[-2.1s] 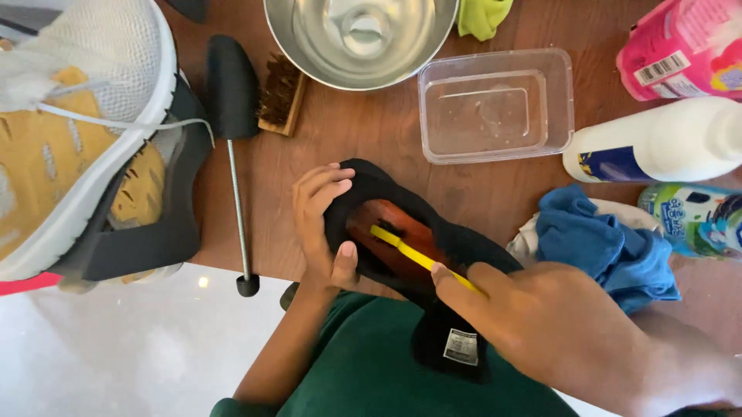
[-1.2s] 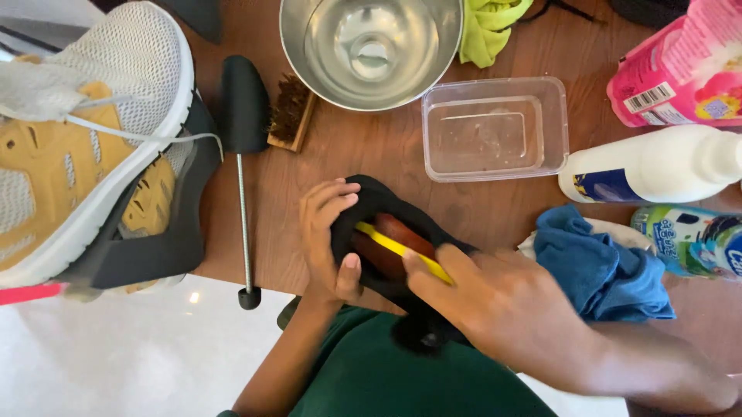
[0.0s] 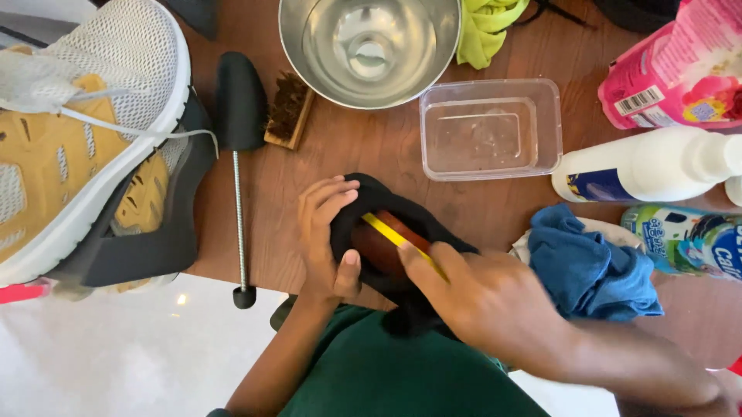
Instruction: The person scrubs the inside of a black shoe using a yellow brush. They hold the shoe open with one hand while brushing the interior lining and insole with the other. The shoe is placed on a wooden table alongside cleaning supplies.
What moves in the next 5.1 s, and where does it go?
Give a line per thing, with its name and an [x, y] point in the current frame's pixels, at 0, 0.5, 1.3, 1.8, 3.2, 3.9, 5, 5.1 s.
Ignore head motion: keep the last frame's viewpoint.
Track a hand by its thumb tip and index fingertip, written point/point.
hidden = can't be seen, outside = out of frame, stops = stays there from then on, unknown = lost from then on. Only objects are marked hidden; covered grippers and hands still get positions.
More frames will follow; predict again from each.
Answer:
black shoe: [400, 249] [414, 257] [413, 251] [419, 257] [416, 260] [420, 275] [401, 269] [405, 271]
yellow brush: [408, 247] [406, 272] [414, 260] [401, 266] [423, 277] [456, 279] [393, 262] [401, 267]
left hand: [351, 250]/[355, 196] [349, 250]/[354, 198] [351, 251]/[353, 197] [353, 254]/[355, 199] [352, 253]/[354, 199] [350, 257]/[355, 199] [351, 266]/[356, 205] [348, 263]/[353, 202]
right hand: [433, 263]/[407, 247] [458, 308]/[414, 284] [443, 281]/[417, 268] [455, 303]/[417, 276] [510, 317]/[435, 290] [517, 315]/[483, 289] [434, 293]/[406, 275] [444, 298]/[414, 283]

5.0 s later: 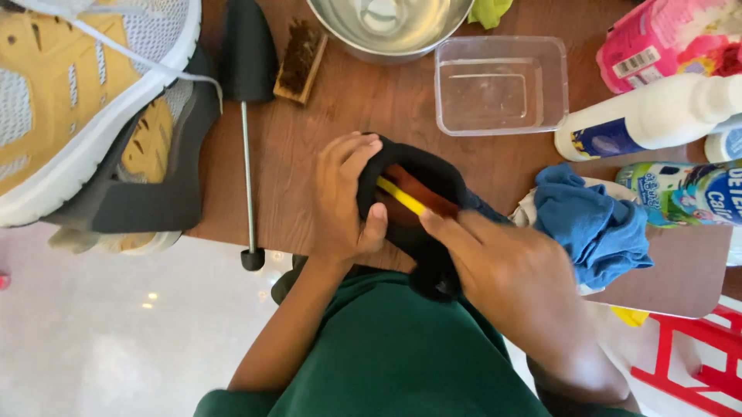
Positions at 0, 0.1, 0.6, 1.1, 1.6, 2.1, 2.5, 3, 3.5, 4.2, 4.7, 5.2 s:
black shoe: [427, 208] [431, 211] [433, 213] [431, 199] [436, 201] [439, 200] [438, 200] [437, 200] [430, 193] [436, 186] [446, 192] [445, 191]
yellow brush: [415, 206] [423, 211] [438, 207] [423, 208] [462, 221] [432, 220] [441, 211] [434, 216] [422, 182] [410, 191] [436, 209] [442, 217]
left hand: [379, 204]/[378, 148] [376, 201]/[376, 145] [376, 202]/[376, 147] [376, 194]/[377, 145] [377, 192]/[378, 143] [378, 193]/[379, 144] [378, 193]/[379, 143] [379, 192]/[379, 144] [383, 186]/[382, 142] stops
right hand: [456, 235]/[428, 218] [466, 239]/[437, 226] [480, 238]/[458, 221] [466, 226]/[436, 216] [537, 265]/[480, 226] [497, 259]/[449, 229] [499, 244]/[458, 222] [495, 253]/[447, 227] [479, 210]/[434, 188] [461, 218]/[424, 198] [485, 240]/[448, 217] [500, 252]/[458, 226]

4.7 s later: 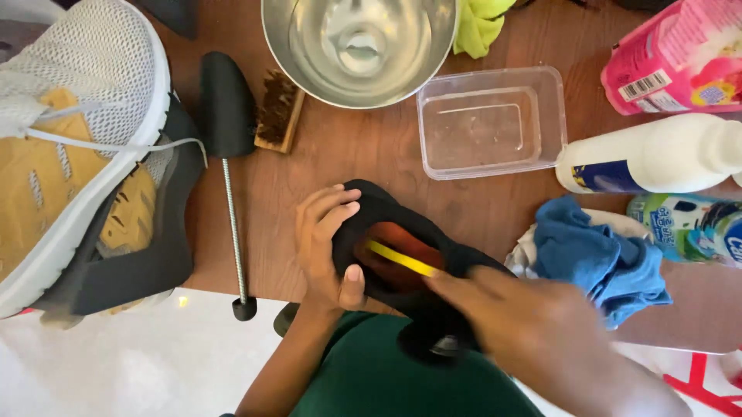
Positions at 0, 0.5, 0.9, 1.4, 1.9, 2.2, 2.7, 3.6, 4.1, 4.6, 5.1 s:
black shoe: [420, 262] [417, 262] [392, 261] [412, 275] [389, 260] [386, 260] [411, 272] [408, 267] [432, 274] [451, 286] [381, 328]
yellow brush: [417, 266] [424, 274] [386, 246] [414, 283] [379, 256] [375, 251] [432, 276] [409, 267] [504, 288] [570, 288] [641, 329]
left hand: [354, 264]/[356, 209] [348, 264]/[351, 206] [348, 266]/[349, 205] [341, 270]/[343, 208] [339, 269]/[338, 205] [336, 269]/[336, 205] [341, 272]/[340, 208] [344, 271]/[343, 208] [363, 271]/[355, 225] [425, 236]/[454, 234] [349, 363]/[373, 366]
right hand: [471, 299]/[429, 277] [487, 313]/[440, 285] [424, 266]/[402, 257] [461, 311]/[430, 294] [425, 274]/[391, 263] [421, 270]/[389, 259] [482, 307]/[446, 292] [457, 292]/[422, 278] [539, 316]/[520, 288] [624, 325]/[611, 303] [735, 402]/[715, 373]

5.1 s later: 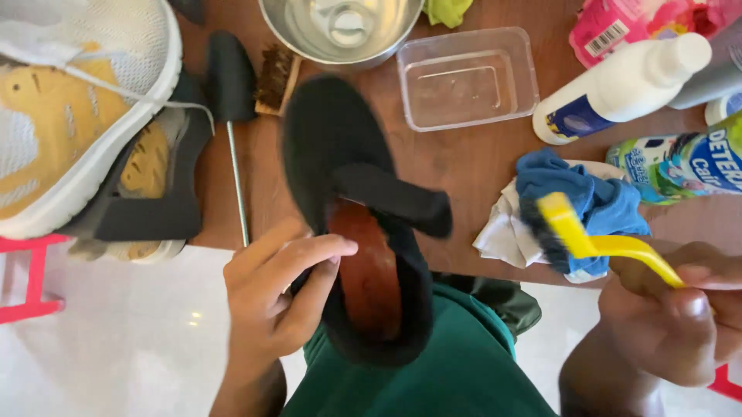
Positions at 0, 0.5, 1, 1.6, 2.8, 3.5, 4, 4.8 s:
black shoe: [357, 218] [337, 194] [347, 187] [340, 185] [334, 182] [340, 181] [351, 182] [357, 186]
yellow brush: [609, 246] [443, 250] [393, 193] [359, 185] [345, 174] [368, 172] [365, 207] [410, 209]
left hand: [330, 251]/[350, 248] [322, 233]/[333, 247] [358, 241]/[339, 216] [364, 254]/[337, 219] [309, 243]/[309, 156] [297, 186]/[296, 137] [286, 184]/[295, 138] [301, 175]/[299, 142]
right hand: [694, 296]/[677, 277] [488, 285]/[482, 279] [437, 216]/[421, 216] [386, 212]/[359, 194] [346, 184]/[352, 168] [400, 187]/[392, 190] [387, 233]/[387, 212] [428, 227]/[428, 216]

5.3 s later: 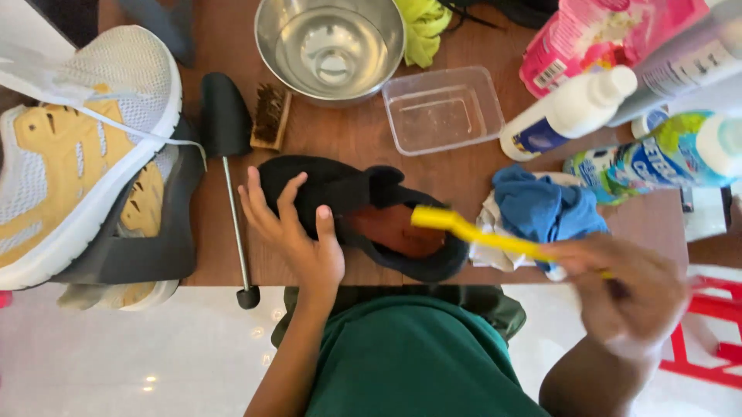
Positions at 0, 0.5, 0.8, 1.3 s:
yellow brush: [504, 242] [512, 224] [498, 210] [522, 177]
blue cloth: [547, 208] [547, 208] [547, 208] [578, 214]
left hand: [321, 209]/[303, 176] [380, 269]/[367, 244] [422, 278]/[408, 262] [573, 253]/[554, 238]
right hand: [577, 256]/[558, 251] [550, 237]/[534, 225] [544, 226]/[575, 196] [567, 226]/[607, 220]

